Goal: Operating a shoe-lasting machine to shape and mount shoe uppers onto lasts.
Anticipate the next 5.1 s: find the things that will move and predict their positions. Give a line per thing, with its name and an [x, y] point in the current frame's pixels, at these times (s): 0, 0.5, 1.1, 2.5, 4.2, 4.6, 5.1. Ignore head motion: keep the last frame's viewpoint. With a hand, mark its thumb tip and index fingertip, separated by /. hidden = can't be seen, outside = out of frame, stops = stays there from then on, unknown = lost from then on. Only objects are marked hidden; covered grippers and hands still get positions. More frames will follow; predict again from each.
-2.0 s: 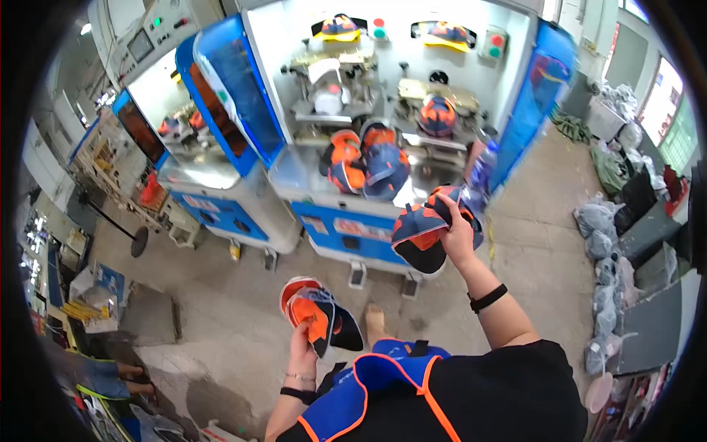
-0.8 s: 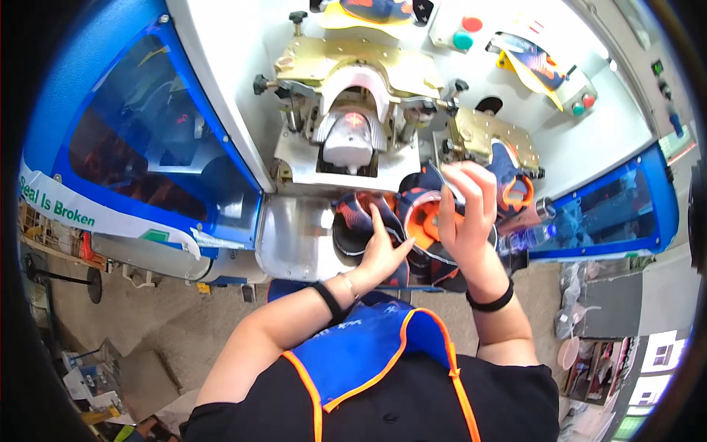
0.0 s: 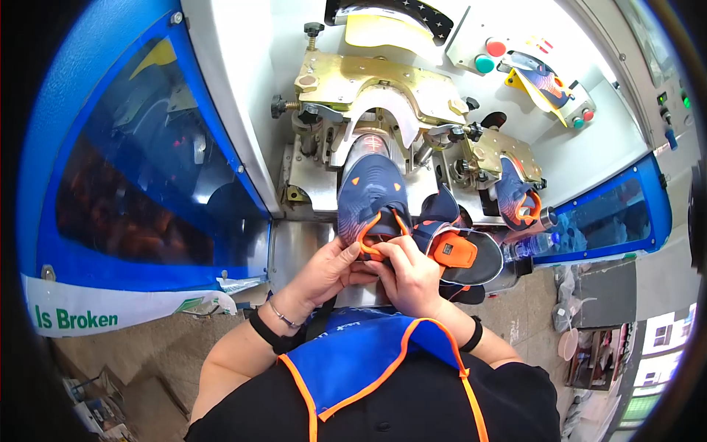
navy and orange shoe upper: [372, 201] [368, 170] [369, 167] [372, 178] stops
navy and orange shoe upper: hidden hidden hidden [479, 258] [395, 15] stops
bunch of navy and orange shoe uppers: [375, 252] [370, 259] [370, 259] [396, 243] [381, 246] stops
left hand: [352, 239]/[371, 225] [347, 202]/[364, 197] [342, 198]/[362, 201] [387, 235]/[407, 271] [322, 228]/[340, 232] [444, 293]/[442, 287] [455, 306]/[472, 271]
right hand: [369, 262]/[377, 246] [364, 218]/[364, 183] [364, 216]/[363, 180] [509, 274]/[514, 264] [452, 85]/[468, 67] [570, 236]/[562, 232] [479, 261]/[490, 251]

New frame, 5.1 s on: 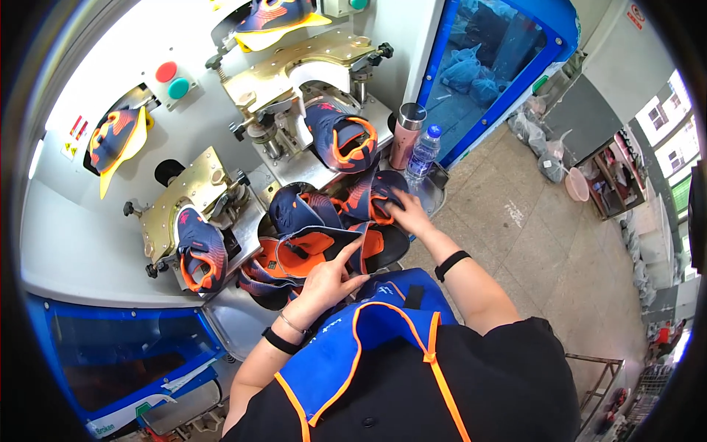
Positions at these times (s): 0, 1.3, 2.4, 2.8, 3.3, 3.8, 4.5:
navy and orange shoe upper: [341, 137] [344, 132] [397, 193] [404, 190] stops
navy and orange shoe upper: [276, 13] [276, 13] [276, 13] [276, 13] [294, 25] [341, 142] [330, 129]
bunch of navy and orange shoe uppers: [320, 251] [308, 270] [310, 265] [315, 265] [312, 269] [306, 265] [306, 265]
left hand: [366, 283]/[360, 239] [371, 255]/[347, 230] [369, 257]/[347, 233] [374, 263]/[361, 237] [358, 278]/[348, 265] [339, 167]/[360, 160] [319, 155]/[340, 151]
right hand: [388, 206]/[397, 186] [351, 176]/[353, 152] [407, 223]/[413, 210] [393, 114]/[391, 101] [310, 40]/[310, 36] [360, 175]/[367, 163] [337, 162]/[328, 132]

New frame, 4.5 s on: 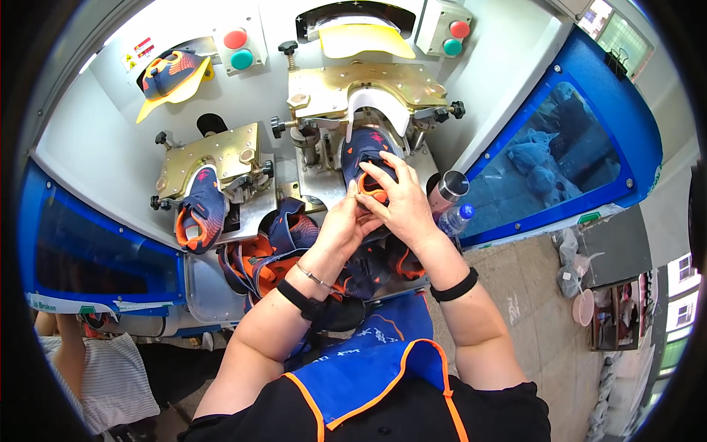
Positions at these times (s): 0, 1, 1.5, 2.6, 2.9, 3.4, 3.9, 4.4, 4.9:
navy and orange shoe upper: hidden hidden hidden [358, 266] [306, 233] [357, 56] [365, 24] stops
bunch of navy and orange shoe uppers: [285, 276] [285, 276] [285, 276] [286, 282] [275, 315] [275, 315] [275, 315] [275, 315] [284, 280]
left hand: [348, 182]/[372, 186] [344, 187]/[363, 192] [351, 191]/[367, 197] [317, 258]/[333, 271] [291, 238]/[305, 223] [236, 239]/[249, 242] [211, 272]/[223, 274] [276, 303]/[279, 305] [306, 302]/[304, 280]
right hand: [360, 198]/[365, 165] [358, 201]/[365, 168] [361, 206]/[369, 173] [384, 261]/[376, 246] [373, 272]/[370, 251] [372, 83]/[391, 70] [421, 47]/[437, 46] [404, 213]/[403, 228] [357, 284]/[366, 273]

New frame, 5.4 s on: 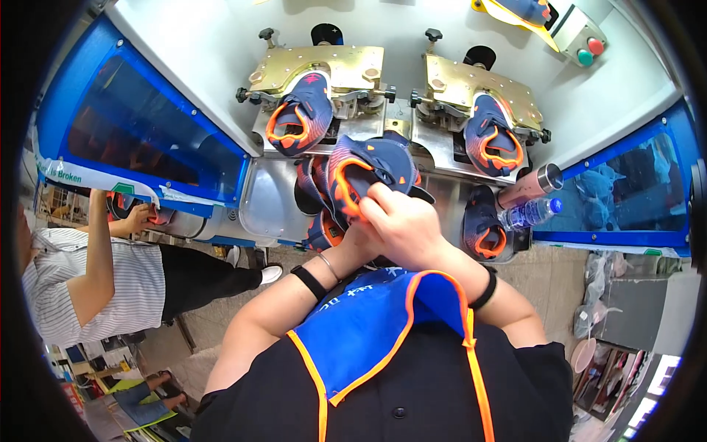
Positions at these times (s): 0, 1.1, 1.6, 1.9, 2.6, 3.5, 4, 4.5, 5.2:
navy and orange shoe upper: [299, 115] [299, 115] [299, 115] [299, 115] [318, 120] [489, 221] [468, 227] stops
navy and orange shoe upper: outside outside outside outside outside outside outside outside [297, 106]
bunch of navy and orange shoe uppers: [337, 221] [385, 221] [391, 220] [381, 216] [410, 217] stops
left hand: [397, 232]/[396, 212] [349, 205]/[328, 164] [332, 223]/[302, 186] [332, 242]/[311, 220] [279, 192]/[281, 189] [315, 179]/[317, 187] [300, 187]/[298, 192] [281, 187]/[289, 191] [285, 134]/[303, 130]
right hand: [368, 226]/[373, 217] [426, 226]/[424, 214] [437, 231]/[431, 207] [440, 208]/[433, 190] [319, 158]/[351, 145] [483, 252]/[500, 244] [342, 10]/outside [310, 3]/outside [299, 144]/[307, 125]

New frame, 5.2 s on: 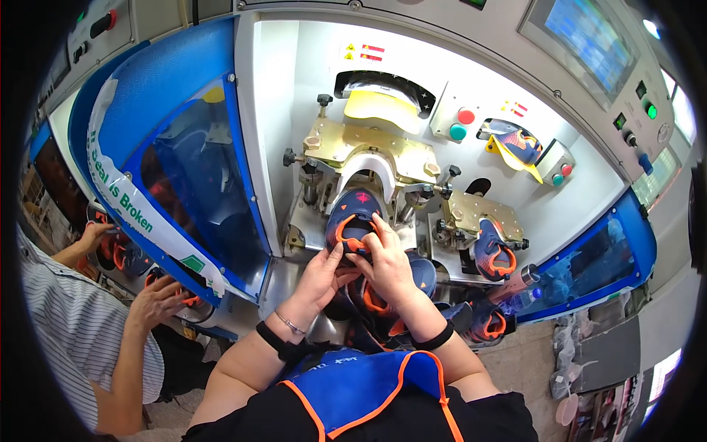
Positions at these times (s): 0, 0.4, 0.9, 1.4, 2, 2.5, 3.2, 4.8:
navy and orange shoe upper: [407, 282] [407, 282] [407, 282] [407, 282] [407, 282] [400, 284] [379, 255] [392, 93]
left hand: [338, 245]/[349, 243] [337, 243]/[348, 242] [333, 243]/[345, 243] [331, 245]/[344, 247] [330, 255]/[342, 257] [329, 256]/[342, 261] [342, 273]/[364, 256] [339, 275]/[356, 277]
right hand: [354, 256]/[366, 241] [354, 256]/[365, 241] [349, 256]/[361, 241] [347, 260]/[360, 240] [345, 269]/[357, 252] [367, 305]/[377, 295] [383, 337]/[391, 311] [505, 235]/[502, 238]

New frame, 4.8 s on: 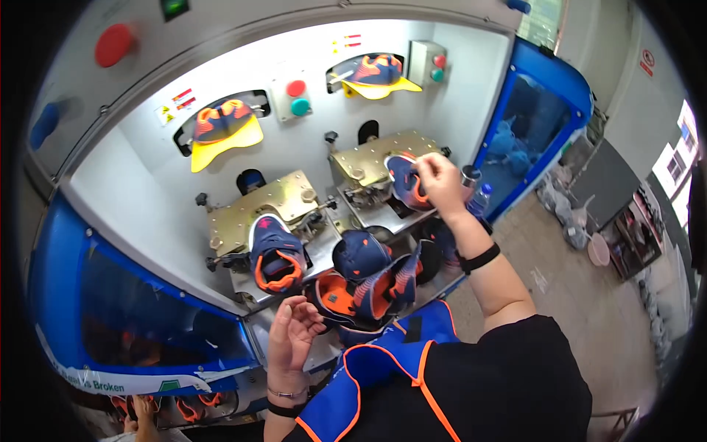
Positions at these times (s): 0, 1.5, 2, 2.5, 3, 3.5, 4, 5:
navy and orange shoe upper: [407, 180] [404, 183] [374, 268] [363, 315] [284, 341] stops
navy and orange shoe upper: [373, 71] [373, 71] [373, 71] [373, 71] [373, 71] [384, 89] [423, 192] [405, 177]
left hand: [286, 307]/[302, 298] [389, 198]/[408, 208] [367, 279]/[375, 268] [334, 341]/[319, 325] [271, 378]/[272, 375] [295, 337]/[297, 339] [410, 226]/[412, 228] [405, 191]/[406, 203]
right hand: [414, 163]/[413, 167] [461, 273]/[458, 278] [465, 278]/[462, 279] [408, 247]/[397, 262] [399, 117]/[390, 117] [395, 112]/[400, 107] [433, 229]/[438, 223] [414, 181]/[408, 174]

